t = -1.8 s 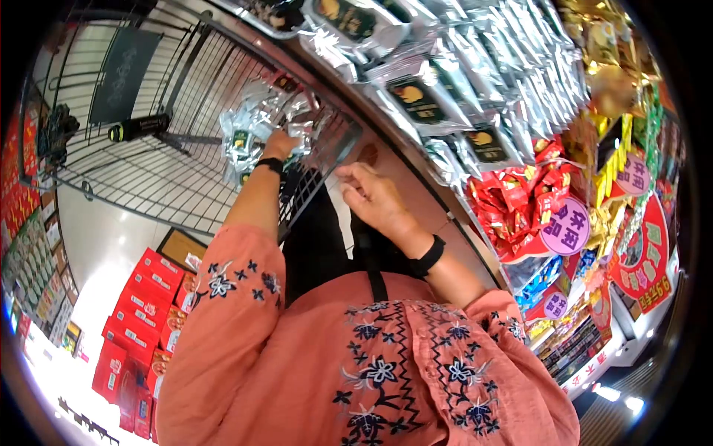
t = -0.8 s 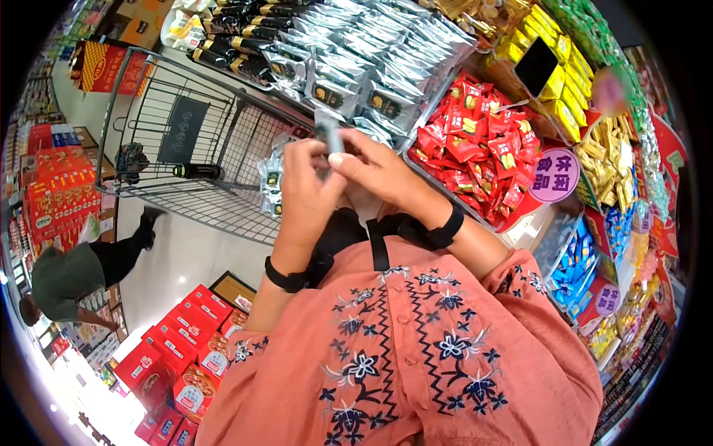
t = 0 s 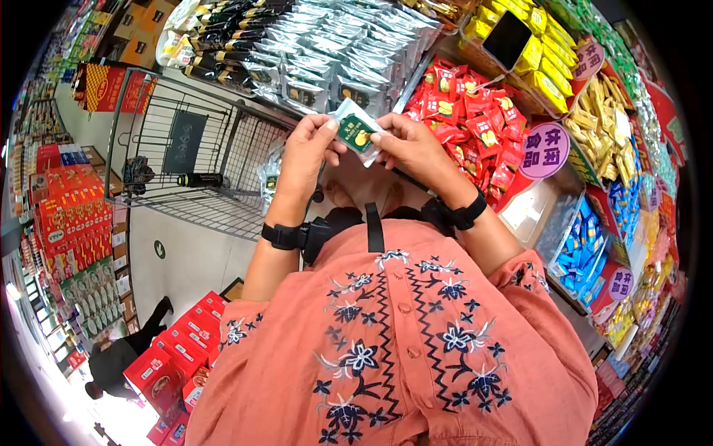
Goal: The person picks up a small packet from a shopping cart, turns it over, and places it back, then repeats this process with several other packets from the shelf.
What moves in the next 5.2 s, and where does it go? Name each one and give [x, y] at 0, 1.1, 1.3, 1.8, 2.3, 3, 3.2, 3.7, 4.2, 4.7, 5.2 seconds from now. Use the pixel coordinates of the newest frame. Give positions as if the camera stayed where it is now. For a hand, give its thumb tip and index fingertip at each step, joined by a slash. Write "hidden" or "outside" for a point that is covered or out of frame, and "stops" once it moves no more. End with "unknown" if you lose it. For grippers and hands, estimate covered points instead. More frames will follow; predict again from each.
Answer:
silver snack packet with green label: [356, 132] [356, 138] [356, 139] [365, 108] [348, 101] [347, 103] [350, 102] [351, 102] [348, 104] stops
left hand: [333, 121]/[337, 121] [346, 147]/[349, 132] [348, 146]/[350, 131] [315, 99]/[321, 82] [317, 98]/[321, 85] [319, 100]/[321, 85] [319, 100]/[321, 84] [319, 103]/[319, 82] [324, 118]/[322, 98] [330, 123]/[329, 103] [330, 124]/[322, 105]
right hand: [374, 135]/[369, 133] [367, 144]/[367, 131] [367, 144]/[367, 134] [387, 115]/[391, 116] [365, 110]/[371, 106] [365, 111]/[370, 108] [370, 107]/[376, 105] [372, 105]/[376, 104] [369, 108]/[373, 106] [369, 107]/[374, 105] [366, 116]/[369, 110]

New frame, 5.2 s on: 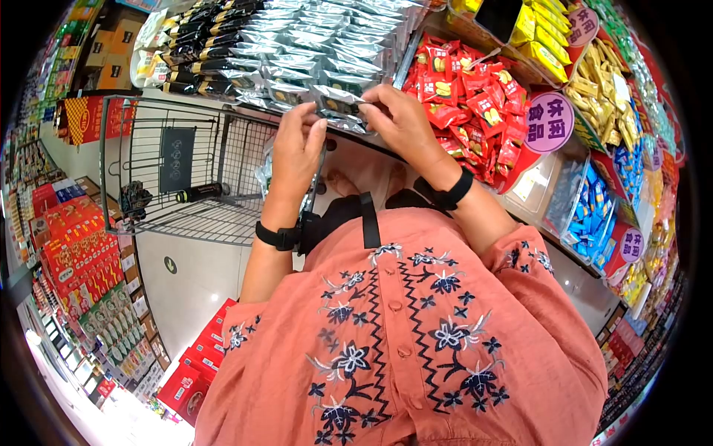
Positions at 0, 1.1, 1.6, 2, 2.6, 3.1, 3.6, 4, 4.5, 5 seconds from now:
silver snack packet with green label: [339, 103] [343, 88] [344, 87] [350, 78] [354, 95] [344, 97] [349, 98] [343, 97] stops
left hand: [325, 124]/[313, 105] [330, 126]/[329, 120] [331, 124]/[330, 123] [330, 122]/[331, 122] [327, 109]/[332, 121] [326, 120]/[314, 110] [355, 127]/[343, 90] [349, 138]/[330, 104] [367, 127]/[340, 93] [365, 128]/[340, 94]
right hand: [363, 111]/[365, 103] [373, 97]/[378, 96] [367, 97]/[375, 92] [382, 87]/[382, 84] [387, 99]/[387, 105] [381, 101]/[377, 106] [386, 103]/[382, 102] [392, 105]/[385, 100] [389, 112]/[375, 102] [388, 112]/[372, 103]

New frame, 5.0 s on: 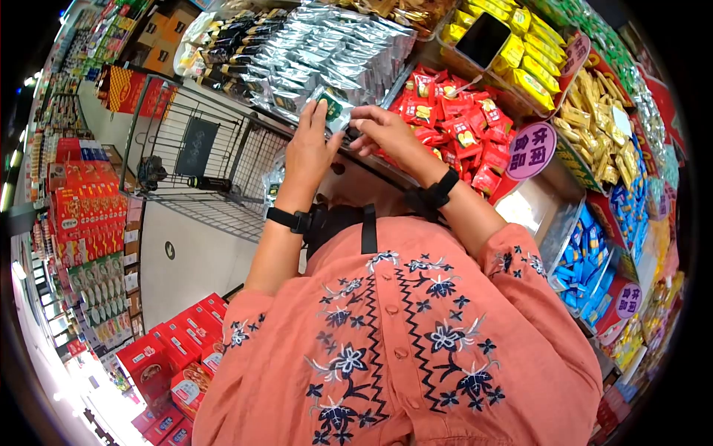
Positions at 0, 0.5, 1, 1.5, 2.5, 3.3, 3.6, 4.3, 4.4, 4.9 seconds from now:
left hand: [340, 135]/[322, 103] [344, 136]/[328, 105] [350, 141]/[335, 111] [342, 131]/[324, 102] [332, 135]/[317, 109] [285, 124]/[272, 106] [278, 123]/[276, 107] stops
right hand: [358, 121]/[351, 115] [366, 121]/[359, 116] [371, 120]/[363, 116] [367, 120]/[359, 116] [359, 118]/[350, 113] [358, 119]/[352, 115] [335, 113]/[331, 110] [305, 110]/[306, 105] [304, 110]/[306, 105] [312, 106]/[316, 101]

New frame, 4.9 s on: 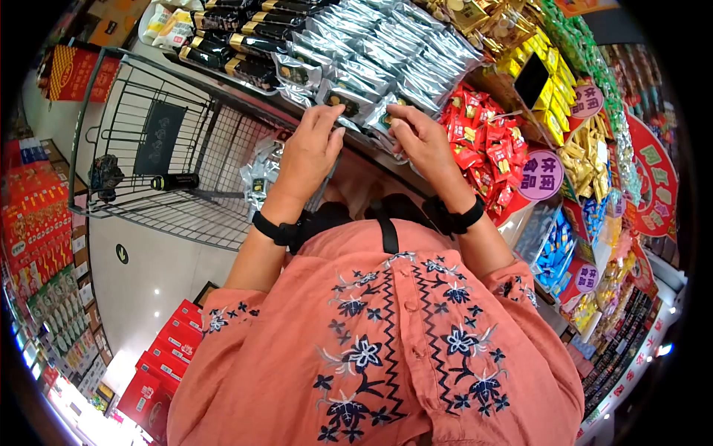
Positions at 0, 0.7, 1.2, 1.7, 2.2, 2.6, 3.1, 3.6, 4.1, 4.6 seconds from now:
silver snack packet with green label: hidden hidden hidden hidden hidden [279, 178] [397, 131] [406, 124] stops
left hand: [340, 130]/[342, 107] [355, 140]/[357, 115] [240, 146]/[241, 146] [293, 184]/[290, 177] [294, 191]/[290, 185] [285, 180]/[273, 181] [386, 129]/[365, 119] [397, 127]/[370, 111] [410, 138]/[395, 112] [413, 158]/[400, 112]
right hand: [394, 123]/[388, 112] [395, 122]/[386, 112] [363, 171]/[352, 166] [334, 193]/[333, 188] [328, 190]/[326, 184] [344, 194]/[338, 184] [428, 146]/[419, 154] [436, 134]/[429, 142] [437, 130]/[434, 136] [437, 116]/[441, 111]

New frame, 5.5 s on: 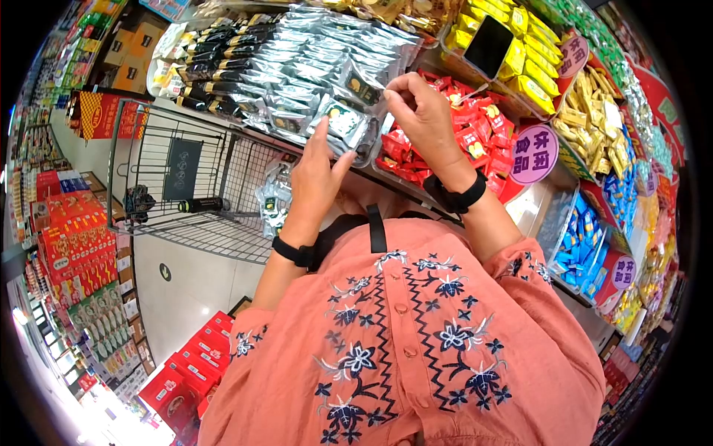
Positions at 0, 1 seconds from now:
left hand: [351, 156]/[325, 117] [340, 157]/[332, 131]

